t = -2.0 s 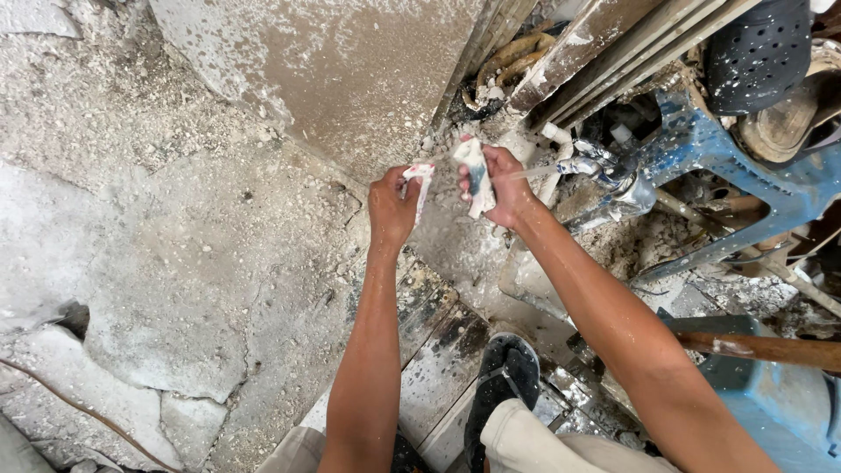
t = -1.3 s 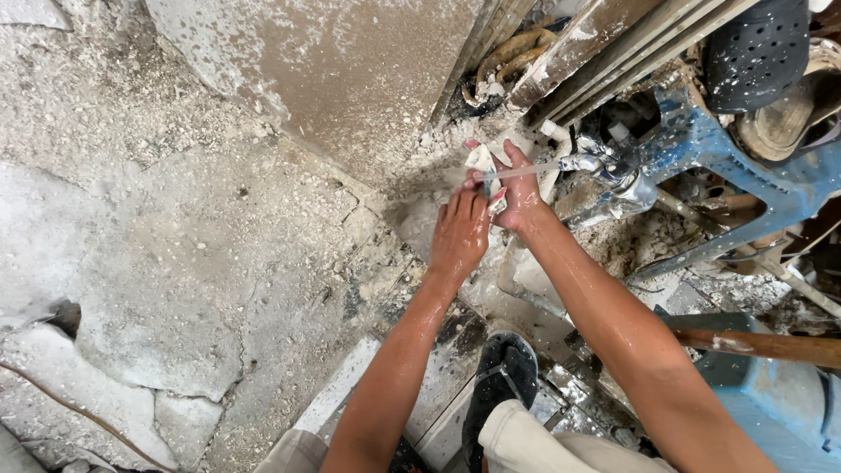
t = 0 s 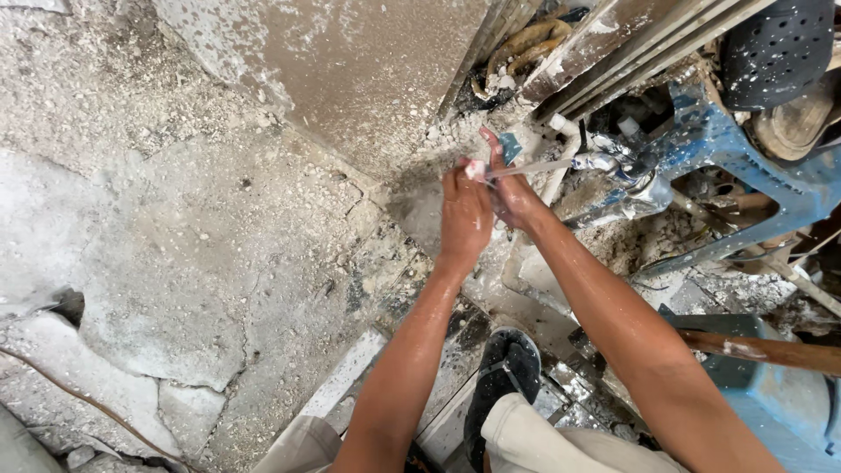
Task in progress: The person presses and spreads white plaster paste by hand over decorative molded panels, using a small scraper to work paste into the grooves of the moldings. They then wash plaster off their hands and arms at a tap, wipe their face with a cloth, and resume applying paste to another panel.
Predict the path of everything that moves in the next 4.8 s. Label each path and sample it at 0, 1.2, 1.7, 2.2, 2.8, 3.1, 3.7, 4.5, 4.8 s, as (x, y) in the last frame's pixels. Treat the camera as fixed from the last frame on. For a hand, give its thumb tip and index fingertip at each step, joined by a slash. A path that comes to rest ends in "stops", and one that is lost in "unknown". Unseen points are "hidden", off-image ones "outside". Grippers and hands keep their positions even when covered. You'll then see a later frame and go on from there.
red plastic scraper: (474, 172) (453, 207) (440, 178) (439, 179) (438, 181) (448, 172) (472, 187) (499, 175) (496, 174)
blue plastic scraper: (507, 150) (485, 167) (477, 183) (494, 211) (474, 208) (471, 207) (456, 189) hidden hidden
left hand: (478, 176)/(469, 170) (451, 179)/(446, 165) (448, 171)/(451, 164) (484, 196)/(485, 173) (434, 150)/(432, 149) (451, 143)/(462, 155) (449, 174)/(460, 174) (504, 194)/(494, 187) (508, 195)/(498, 181)
right hand: (493, 142)/(477, 131) (476, 155)/(482, 147) (481, 155)/(463, 140) (484, 143)/(438, 167) (476, 159)/(465, 183) (468, 157)/(456, 173) (463, 162)/(473, 151) (493, 126)/(469, 119) (517, 121)/(480, 134)

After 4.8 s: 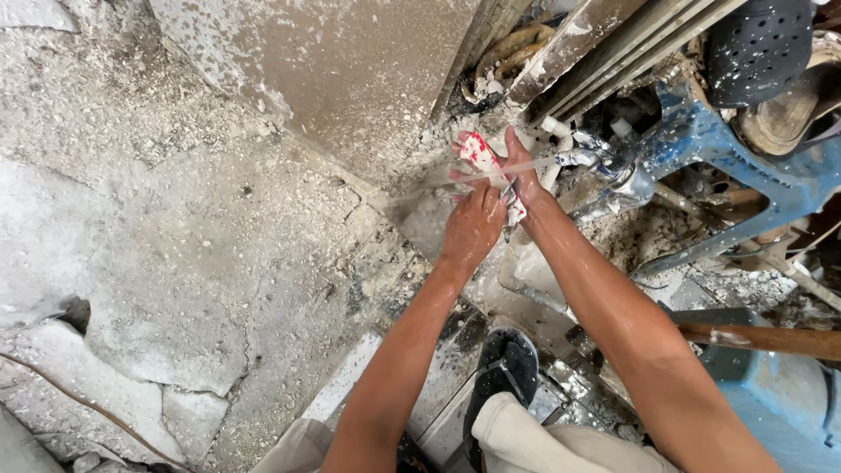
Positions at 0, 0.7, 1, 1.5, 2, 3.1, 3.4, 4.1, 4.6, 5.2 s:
red plastic scraper: (491, 176) (480, 188) (499, 158) (512, 166) (506, 164) (472, 173) (483, 233) (499, 228) (485, 183) (493, 163)
blue plastic scraper: hidden (432, 166) (476, 201) (456, 169) (454, 169) (481, 200) (477, 197) (466, 190) (458, 185) (459, 190)
left hand: (503, 196)/(493, 183) (437, 155)/(437, 169) (474, 171)/(477, 168) (459, 162)/(457, 158) (460, 163)/(456, 155) (487, 200)/(479, 179) (450, 169)/(453, 142) (485, 183)/(481, 142) (466, 180)/(469, 168) (463, 181)/(456, 169)
right hand: (510, 125)/(475, 138) (453, 181)/(448, 185) (486, 149)/(468, 131) (502, 157)/(493, 130) (480, 164)/(485, 134) (484, 152)/(461, 147) (468, 179)/(452, 177) (485, 145)/(449, 166) (472, 162)/(455, 163) (473, 159)/(467, 134)

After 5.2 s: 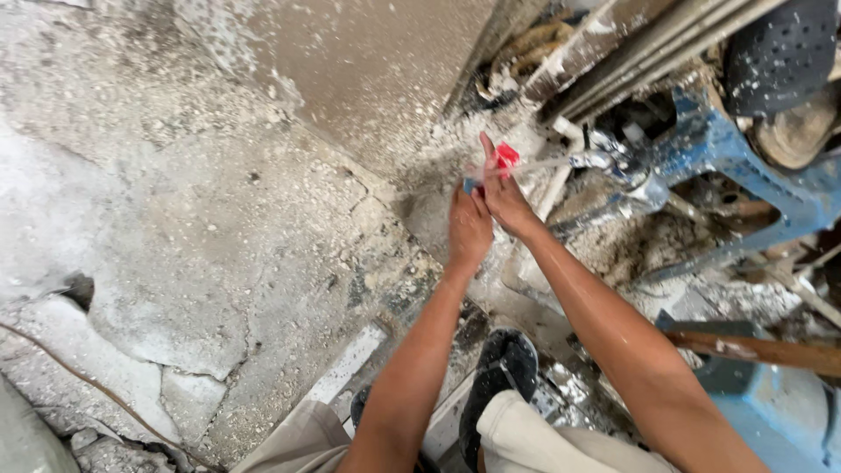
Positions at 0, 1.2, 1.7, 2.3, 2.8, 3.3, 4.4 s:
red plastic scraper: (505, 162) (484, 191) (480, 184) (491, 161) (475, 179) (503, 178) (477, 161)
blue plastic scraper: (469, 188) (451, 184) (450, 180) (460, 174) (459, 169) (456, 157) (457, 138)
left hand: (474, 179)/(467, 166) (449, 150)/(464, 166) (446, 147)/(455, 145) (436, 130)/(477, 137) (420, 127)/(436, 132) (418, 118)/(464, 109) (420, 109)/(453, 87)
right hand: (484, 157)/(480, 132) (471, 139)/(450, 154) (462, 158)/(459, 161) (483, 146)/(496, 140) (469, 172)/(472, 177) (496, 165)/(496, 164) (485, 175)/(488, 177)

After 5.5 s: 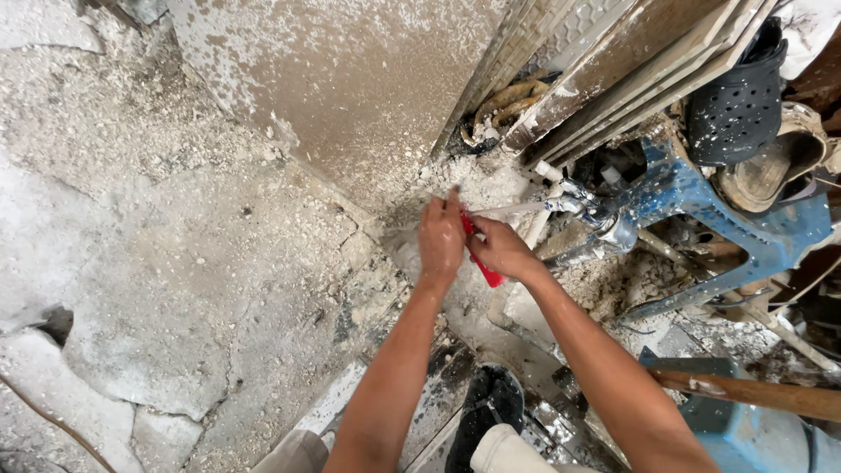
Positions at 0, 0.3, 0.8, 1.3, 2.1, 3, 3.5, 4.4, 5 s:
red plastic scraper: (480, 251) (489, 222) (478, 195) (468, 274) (496, 177) (503, 185) (499, 175) (533, 170) (472, 197)
blue plastic scraper: (453, 204) (453, 208) (468, 188) (481, 173) (511, 194) (489, 180) (498, 189) (479, 202) (461, 214)
left hand: (456, 201)/(456, 180) (455, 192)/(454, 178) (443, 183)/(456, 166) (494, 190)/(479, 165) (512, 216)/(496, 189) (491, 205)/(476, 173) (502, 206)/(495, 180) (577, 204)/(566, 193) (474, 268)/(435, 222)
right hand: (470, 240)/(464, 224) (487, 216)/(492, 195) (468, 214)/(465, 210) (502, 189)/(479, 180) (474, 193)/(467, 191) (524, 185)/(479, 185) (505, 180)/(477, 182) (512, 199)/(507, 198) (470, 187)/(450, 209)

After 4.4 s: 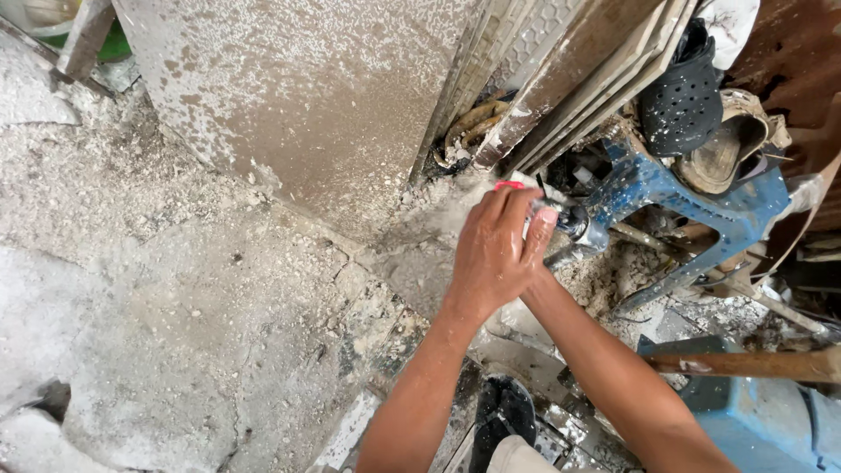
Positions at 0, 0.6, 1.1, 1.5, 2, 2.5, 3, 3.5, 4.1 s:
red plastic scraper: (509, 187) (455, 222) hidden hidden hidden hidden hidden hidden hidden
blue plastic scraper: (463, 224) (447, 239) hidden hidden hidden hidden hidden hidden hidden
left hand: (552, 217)/(540, 207) (467, 288)/(424, 250) unknown
right hand: (494, 216)/(489, 216) (452, 213)/(436, 236) unknown

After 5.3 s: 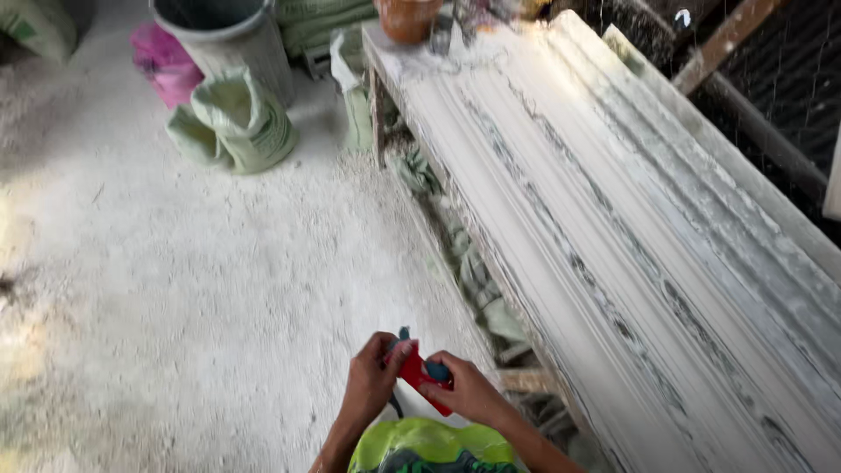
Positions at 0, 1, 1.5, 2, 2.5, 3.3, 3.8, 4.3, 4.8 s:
red plastic scraper: (420, 376) (475, 85) (488, 48) (493, 40) stops
blue plastic scraper: (430, 365) (465, 73) (480, 41) (497, 48) (499, 52) (492, 45) stops
light grey cloth with red patch: hidden hidden hidden outside outside outside (477, 151) (392, 178) (333, 150)
left hand: (411, 346)/(401, 345) (454, 98)/(455, 102) (498, 54)/(485, 58) (514, 69)/(507, 57) (519, 82)/(513, 82) outside/(579, 4) (466, 142)/(485, 160) (354, 178)/(380, 189) (299, 49)/(316, 75)
right hand: (425, 388)/(429, 372) (513, 135)/(511, 137) (512, 129)/(510, 138) (651, 8)/(653, 9) (638, 28)/(640, 29) (587, 39)/(586, 37) (433, 151)/(471, 142) (352, 230)/(403, 237) (420, 282)/(427, 273)

